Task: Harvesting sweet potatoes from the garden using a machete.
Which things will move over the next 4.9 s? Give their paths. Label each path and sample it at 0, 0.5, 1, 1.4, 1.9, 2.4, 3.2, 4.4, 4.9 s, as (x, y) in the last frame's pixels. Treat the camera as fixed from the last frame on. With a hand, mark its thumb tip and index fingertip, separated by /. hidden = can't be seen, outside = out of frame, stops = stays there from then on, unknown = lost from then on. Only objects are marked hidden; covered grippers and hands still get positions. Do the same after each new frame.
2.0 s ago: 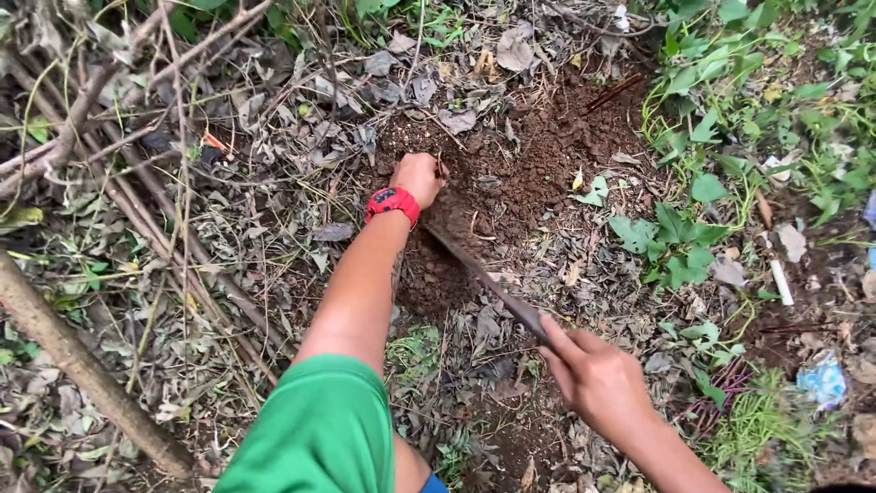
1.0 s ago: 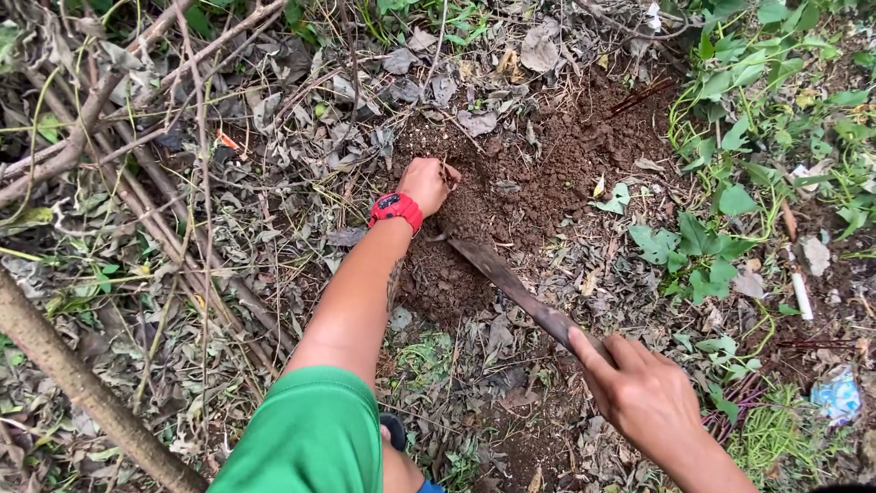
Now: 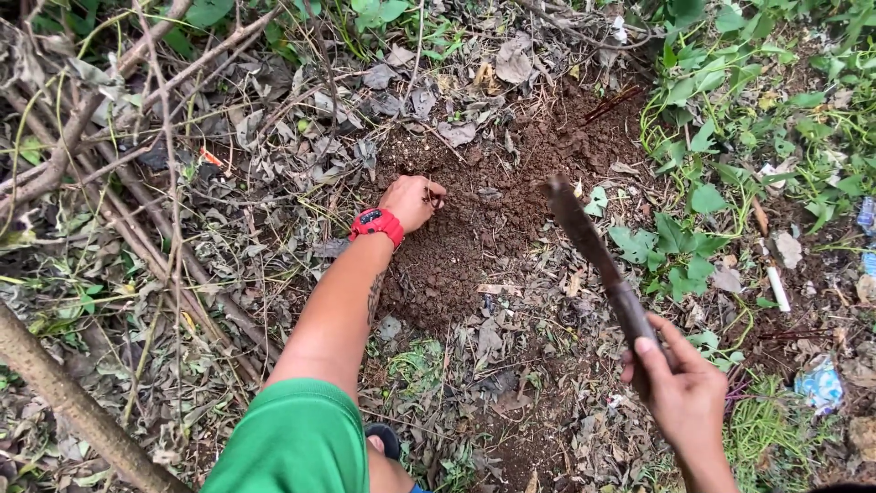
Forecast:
dark-handled machete: (610, 281) (590, 273) (481, 261) (513, 243) (532, 269) (563, 297) (574, 317) (527, 345) (478, 270)
left hand: (440, 202)/(446, 193) (445, 201)/(444, 185) (445, 190)/(444, 186) (450, 189)/(445, 182) (451, 181)/(443, 169) (449, 179)/(448, 174) (450, 176)/(447, 168) (451, 187)/(451, 184) (444, 183)/(446, 179)
right hand: (640, 343)/(646, 312) (615, 344)/(625, 312) (493, 307)/(499, 283) (527, 299)/(538, 273) (556, 337)/(560, 304) (595, 374)/(600, 334) (612, 396)/(620, 352) (589, 417)/(572, 363) (526, 311)/(519, 278)

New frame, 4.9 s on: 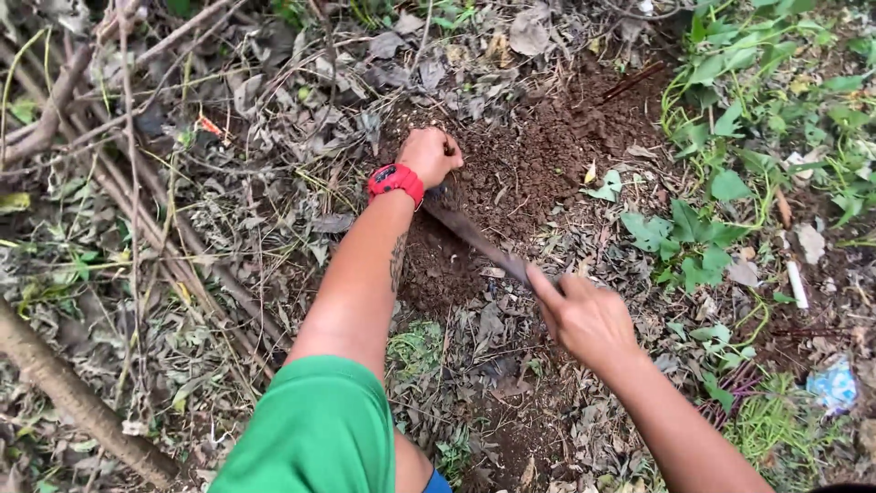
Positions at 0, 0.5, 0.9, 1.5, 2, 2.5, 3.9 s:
dark-handled machete: (493, 252) (513, 229) (465, 287) (458, 235) (493, 254) (647, 325) (773, 472)
left hand: (460, 161)/(463, 157) (467, 163)/(461, 152) (464, 137)/(453, 130) (456, 124)/(448, 121) (463, 124)/(450, 97) (505, 182)/(507, 151) (621, 312)/(623, 290)
right hand: (540, 297)/(535, 263) (560, 277)/(555, 246) (495, 347)/(503, 316) (479, 281)/(487, 260) (522, 306)/(529, 281) (683, 390)/(691, 361) outside

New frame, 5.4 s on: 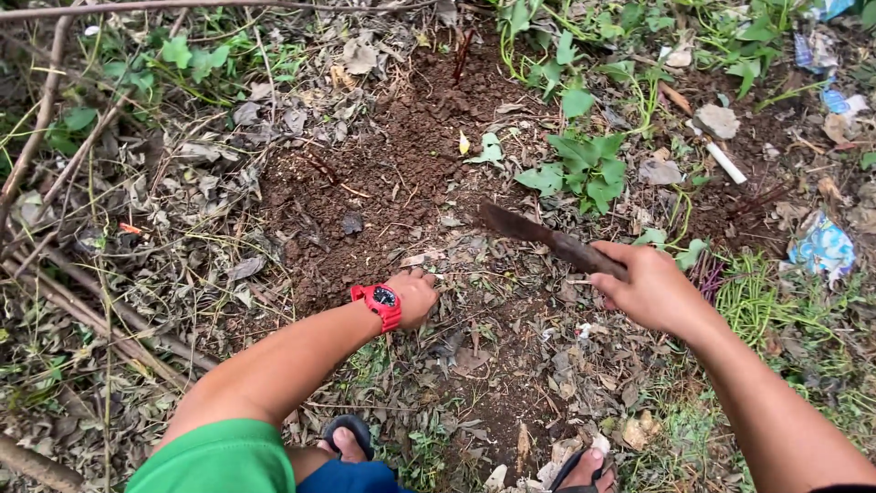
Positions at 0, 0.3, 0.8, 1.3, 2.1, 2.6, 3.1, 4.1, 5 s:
dark-handled machete: (553, 240) (552, 239) (551, 249) (510, 274) (521, 244) (509, 249) (608, 302) (541, 261) (524, 255)
left hand: (420, 314)/(422, 302) (416, 308)/(426, 295) (448, 271)/(440, 253) (493, 291)/(503, 258) (482, 289)/(475, 286) (489, 270)/(501, 224) (508, 306)/(531, 275) (489, 276)/(525, 236) (504, 291)/(520, 259)
right hand: (590, 279)/(582, 251) (582, 281)/(581, 253) (579, 297)/(575, 277) (519, 331)/(536, 302) (528, 284)/(538, 265) (524, 308)/(537, 281) (633, 365)/(648, 334) (567, 321)/(577, 287) (537, 287)/(540, 275)

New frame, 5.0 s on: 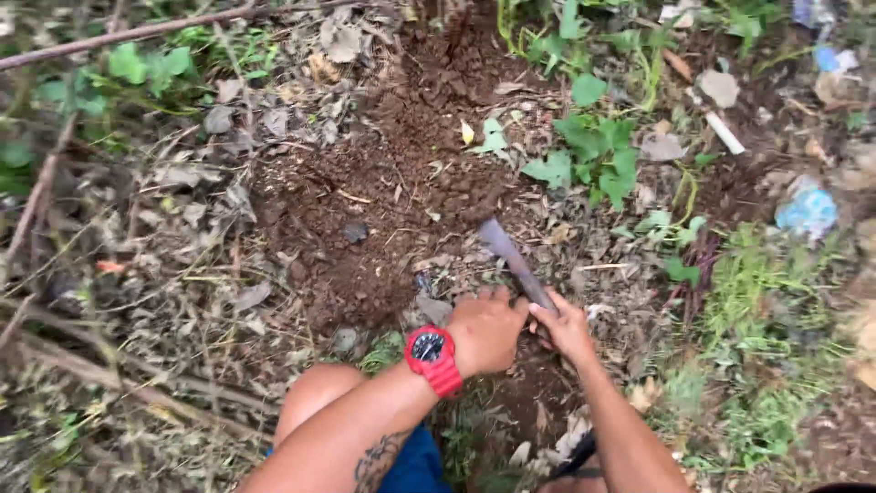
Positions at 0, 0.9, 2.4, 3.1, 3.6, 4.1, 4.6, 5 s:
dark-handled machete: (519, 267) (491, 251) (545, 289) (641, 322) (525, 268) (547, 300) (607, 277) (544, 237)
left hand: (510, 340)/(523, 298) (517, 343)/(531, 280) (530, 371)/(540, 332) (539, 335)/(567, 271) (484, 310)/(492, 254) (518, 302)/(538, 272) (632, 326)/(625, 300) (515, 284)/(524, 243)
right hand: (536, 305)/(536, 286) (521, 280)/(512, 266) (570, 330)/(572, 304) (716, 420)/(715, 364) (535, 306)/(535, 294) (585, 355)/(589, 316) (662, 352)/(662, 306) (573, 280)/(585, 257)

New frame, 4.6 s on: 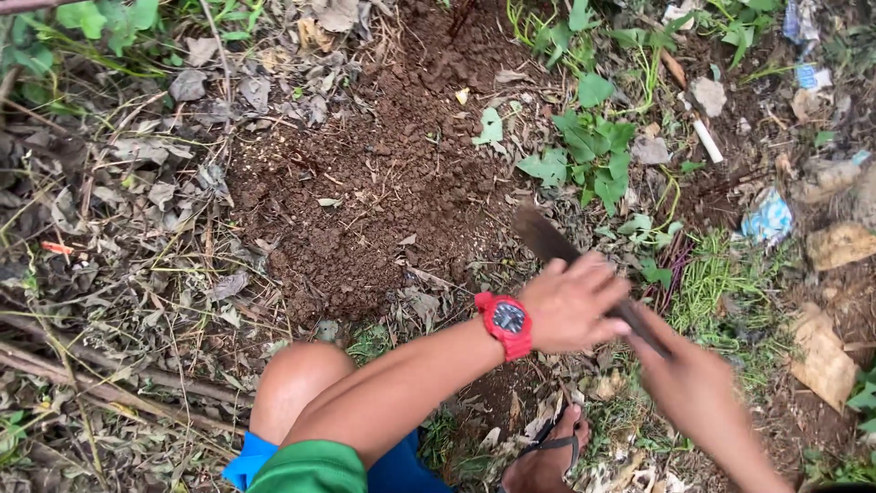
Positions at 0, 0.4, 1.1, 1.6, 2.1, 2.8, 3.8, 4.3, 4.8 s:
dark-handled machete: (591, 278) (532, 233) (622, 313) (555, 255) (540, 277) (542, 253) (619, 334) (470, 276) (532, 285)
left hand: (621, 326)/(614, 301) (503, 276)/(515, 236) (642, 328)/(635, 283) (482, 182)/(457, 161) (464, 194)/(456, 181) (454, 193)/(467, 178) (431, 167)/(448, 153) (418, 173)/(433, 156) (436, 174)/(445, 163)
right hand: (636, 353)/(638, 310) (555, 278)/(567, 257) (679, 381)/(684, 339) (586, 288)/(594, 261) (565, 332)/(570, 294) (568, 293)/(571, 263) (724, 441)/(723, 390) (513, 354)/(494, 303) (560, 338)/(568, 302)

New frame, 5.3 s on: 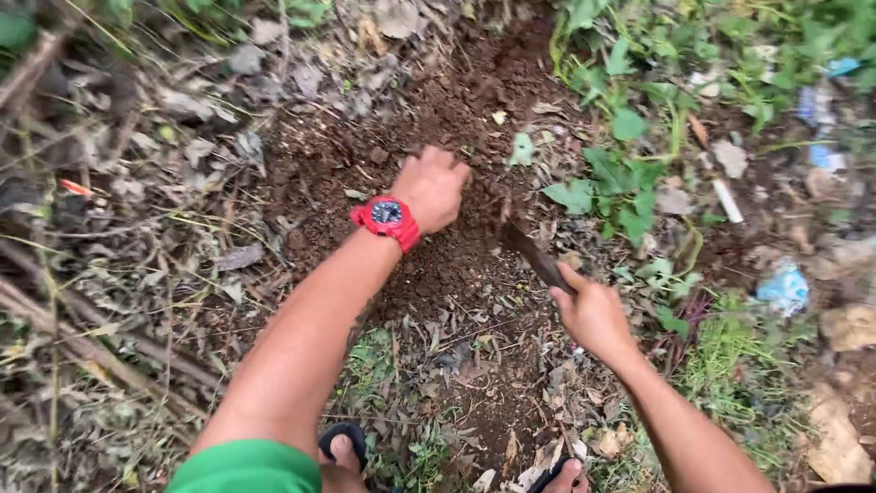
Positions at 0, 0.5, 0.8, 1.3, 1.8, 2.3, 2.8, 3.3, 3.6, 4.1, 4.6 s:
dark-handled machete: (535, 256) (531, 263) (592, 291) (574, 263) (528, 283) (665, 344) (542, 259) (566, 305) (674, 329) (558, 256) (539, 271)
left hand: (429, 178)/(438, 166) (445, 177)/(457, 167) (458, 171)/(464, 166) (438, 174)/(449, 155) (457, 175)/(469, 164) (466, 190)/(471, 178) (446, 180)/(452, 170) (454, 170)/(466, 156) (456, 173)/(468, 158) (453, 153)/(466, 135) (462, 155)/(479, 137)
right hand: (554, 291)/(559, 264) (547, 306)/(555, 287) (637, 360)/(642, 318) (608, 282)/(603, 264) (546, 331)/(556, 305) (735, 436)/(746, 391) (569, 294)/(574, 276) (605, 363)/(614, 327) (749, 416)/(761, 370) (583, 288)/(595, 270) (581, 307)/(590, 298)

